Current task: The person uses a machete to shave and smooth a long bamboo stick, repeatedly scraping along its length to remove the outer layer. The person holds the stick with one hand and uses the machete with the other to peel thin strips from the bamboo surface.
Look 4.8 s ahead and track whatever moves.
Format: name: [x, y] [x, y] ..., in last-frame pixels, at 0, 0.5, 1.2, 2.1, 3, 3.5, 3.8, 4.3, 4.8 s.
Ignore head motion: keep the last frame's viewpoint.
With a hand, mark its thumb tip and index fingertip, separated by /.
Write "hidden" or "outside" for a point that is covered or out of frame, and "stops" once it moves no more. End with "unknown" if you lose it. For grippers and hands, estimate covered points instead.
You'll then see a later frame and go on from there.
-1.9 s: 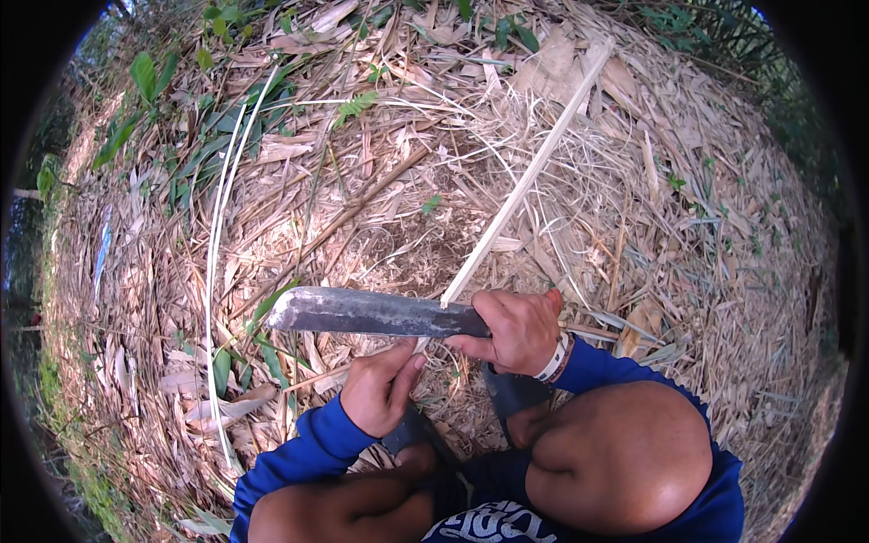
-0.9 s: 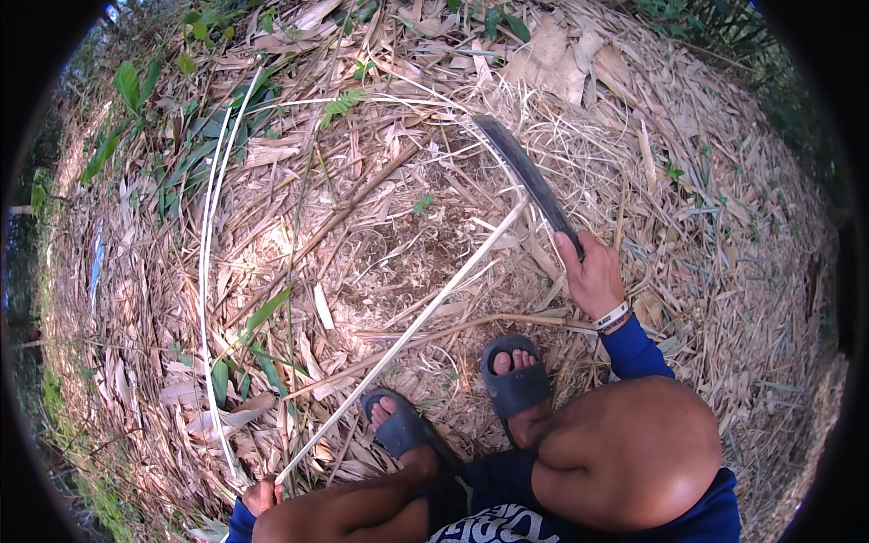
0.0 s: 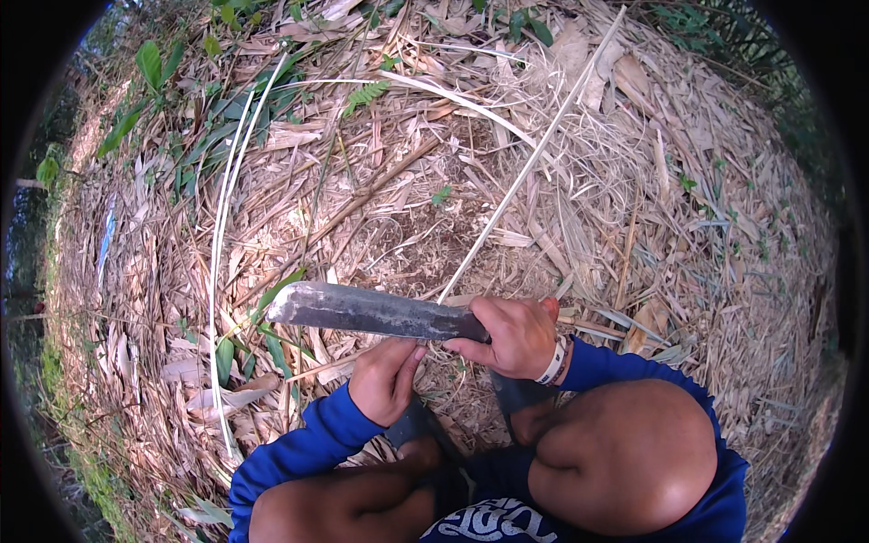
machete with orange handle: [407, 319] [453, 258] [437, 289] [427, 294] [463, 261] [479, 255] [478, 261] [396, 253] [405, 239]
long flat bamboo strip: [523, 176] [504, 215] [426, 212] [549, 182] [428, 314] [381, 252] [422, 77] [534, 88] [491, 97]
left hand: [419, 353]/[420, 346] [368, 397]/[377, 354] [336, 411]/[336, 387] [413, 367]/[421, 320] [286, 483]/[284, 469] [294, 437]/[289, 429] [343, 303]/[347, 276] [419, 286]/[422, 317] [396, 304]/[407, 279]
right hand: [449, 346]/[476, 317] [490, 308]/[519, 294] [482, 328]/[507, 311] [463, 336]/[495, 316] [494, 299]/[517, 297] [501, 298]/[523, 294] [495, 318]/[516, 304] [449, 291]/[497, 263] [451, 267]/[496, 237]

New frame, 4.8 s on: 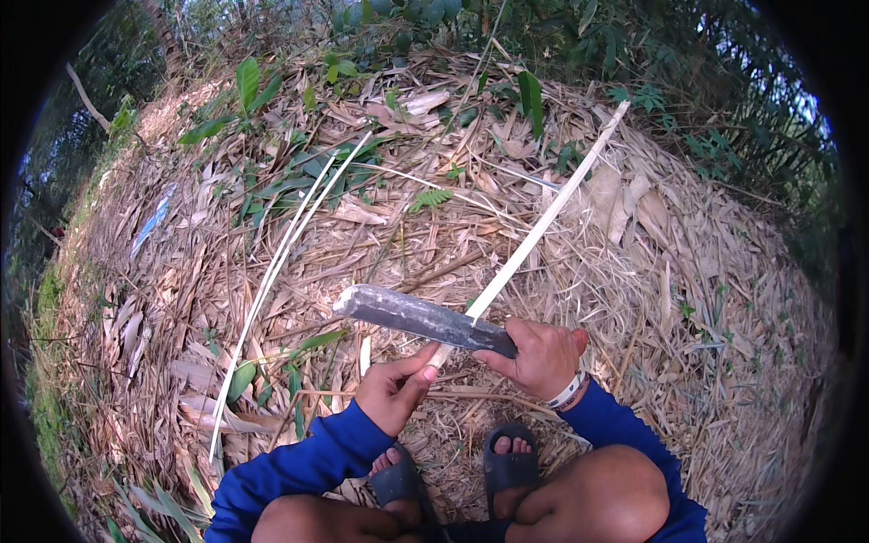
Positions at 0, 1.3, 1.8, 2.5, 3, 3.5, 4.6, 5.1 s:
machete with orange handle: [448, 326] [498, 270] [501, 274] [528, 250] [501, 273] [561, 231] [612, 206] [444, 354]
long flat bamboo strip: [534, 235] [468, 302] [484, 299] [474, 318] [473, 314] [479, 327] [464, 334] [465, 321]
left hand: [433, 371]/[443, 356] [346, 456]/[351, 433] [351, 449]/[353, 429] [330, 473]/[333, 456] [328, 474]/[330, 457] [327, 475]/[324, 459] [325, 478]/[324, 469] [333, 467]/[330, 453]
right hand: [478, 354]/[515, 339] [512, 308]/[539, 316] [515, 311]/[544, 320] [540, 287]/[566, 297] [534, 294]/[562, 300] [563, 270]/[586, 283] [616, 244]/[621, 269] [469, 371]/[497, 362]

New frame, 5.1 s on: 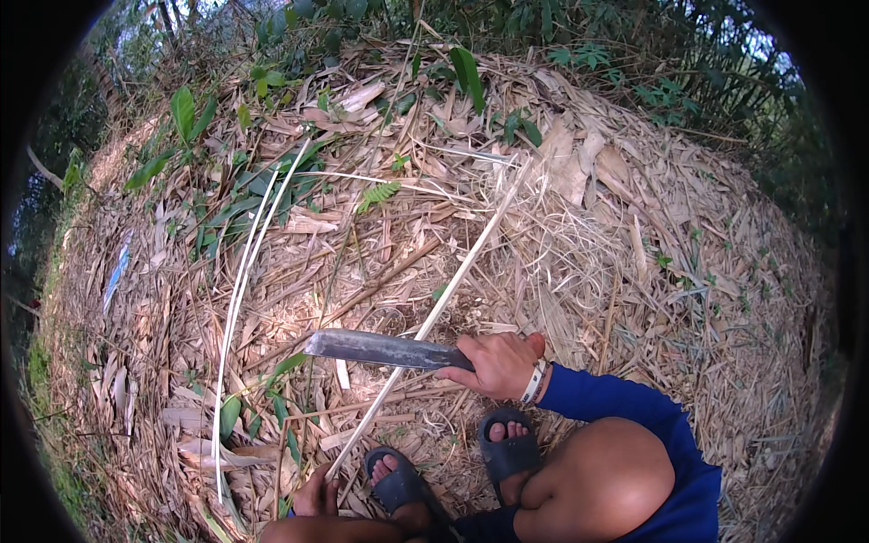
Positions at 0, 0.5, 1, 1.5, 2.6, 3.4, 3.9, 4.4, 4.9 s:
machete with orange handle: [415, 354] [474, 256] [493, 240] [492, 241] [450, 307] [413, 392] [456, 302] [542, 174] [515, 206]
long flat bamboo strip: [434, 314] [430, 318] [444, 323] [437, 328] [445, 325] [512, 258] [490, 264] [456, 317] [461, 328]
left hand: [334, 486]/[327, 472] [331, 490]/[324, 476] [331, 490]/[325, 475] [326, 495]/[319, 478] [328, 480]/[323, 459] [405, 419]/[403, 414] [403, 422]/[400, 402] [361, 468]/[360, 451] [361, 484]/[363, 468]
right hand: [443, 368]/[472, 352] [497, 286]/[522, 291] [515, 269]/[536, 283] [520, 261]/[540, 278] [484, 329]/[515, 321] [440, 409]/[464, 381] [480, 335]/[508, 326] [559, 207]/[571, 231] [544, 239]/[561, 264]

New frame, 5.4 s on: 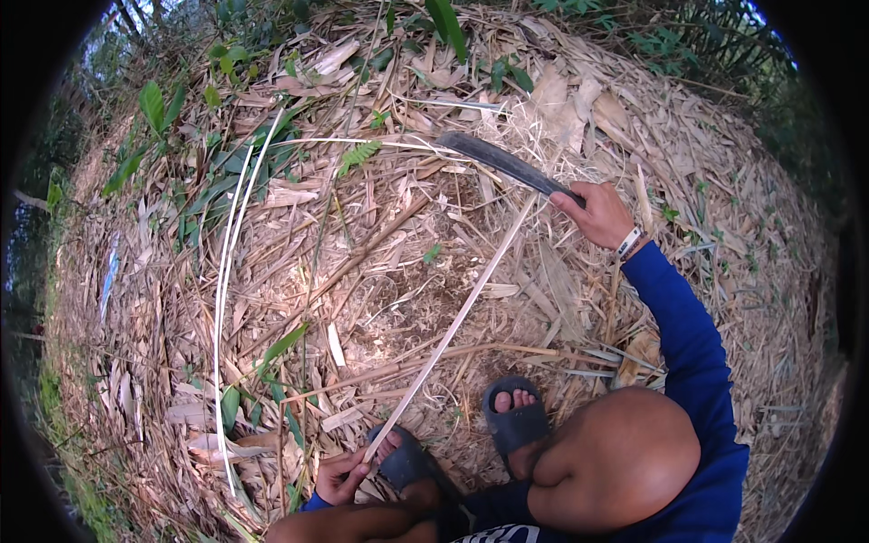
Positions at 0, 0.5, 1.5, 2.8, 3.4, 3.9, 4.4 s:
machete with orange handle: [527, 175] [539, 190] [564, 170] [408, 354] [444, 282] [473, 269] [464, 266]
long flat bamboo strip: [462, 315] [452, 324] [335, 90] [314, 399] stops
left hand: [368, 465]/[371, 447] [343, 477]/[347, 460] [269, 337]/[290, 322] [258, 501]/[245, 492] [265, 510]/[247, 499] [264, 508]/[250, 501] [267, 500]/[260, 500]
right hand: [549, 201]/[570, 214] [566, 200]/[595, 201] [553, 225]/[564, 219] [450, 367]/[451, 346] [479, 308]/[482, 296] [496, 297]/[501, 290] [492, 297]/[491, 285]

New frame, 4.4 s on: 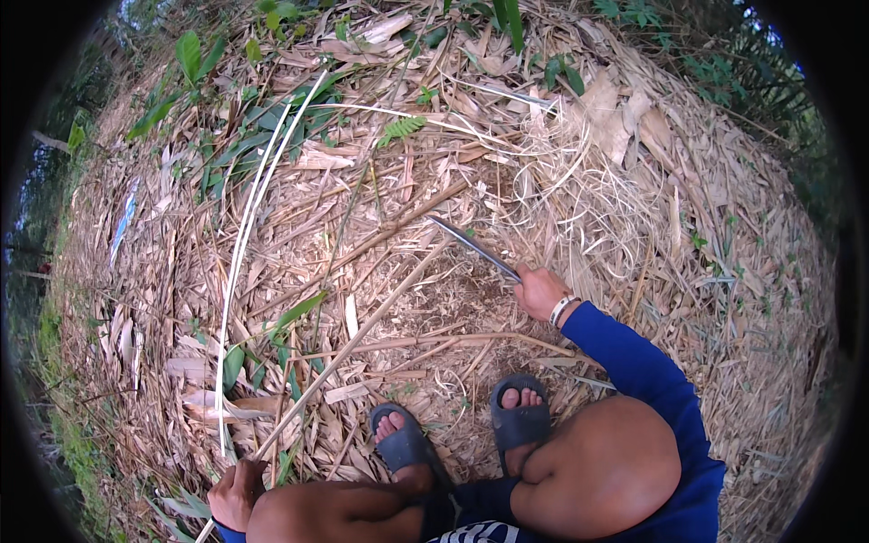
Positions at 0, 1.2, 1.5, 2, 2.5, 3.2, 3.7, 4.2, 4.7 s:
machete with orange handle: [492, 258] [497, 266] [447, 331] [426, 365] [505, 261] [490, 285] [491, 268] [494, 262] [491, 258]
long flat bamboo strip: [329, 369] [337, 366] [333, 366] [334, 365] [339, 359] [346, 363] stops
left hand: [262, 471]/[254, 471] [261, 466]/[258, 462] [260, 467]/[253, 468] [261, 463]/[255, 464] [259, 456]/[253, 446] [271, 469]/[264, 460] [274, 462]/[266, 458] stops
right hand: [515, 293]/[516, 281] [508, 291]/[513, 307] [494, 329]/[496, 315] [482, 355]/[477, 336] [515, 289]/[518, 303] [524, 311]/[523, 302] [523, 299]/[528, 292] [514, 292]/[522, 293] [511, 290]/[520, 302]

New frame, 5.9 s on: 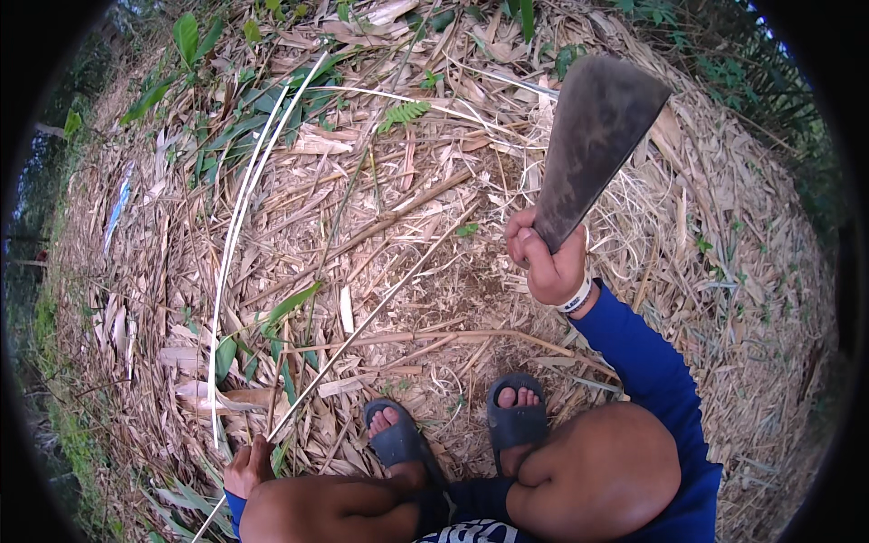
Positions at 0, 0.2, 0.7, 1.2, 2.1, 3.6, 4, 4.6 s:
machete with orange handle: [577, 183] [504, 256] [512, 236] [506, 259] [513, 258] [521, 235] [506, 266] [511, 261]
left hand: [268, 451]/[264, 442] [273, 451]/[268, 439] [272, 425]/[276, 450] [284, 428]/[279, 437] [277, 412]/[274, 422] [282, 414]/[277, 401] [279, 418]/[274, 410] [266, 425]/[261, 421]
right hand: [523, 231]/[510, 235] [523, 277]/[529, 283] [528, 281]/[533, 267] [532, 295]/[537, 284] [528, 285]/[527, 278] [533, 287]/[534, 260] [529, 306]/[534, 294] [527, 306]/[530, 296]

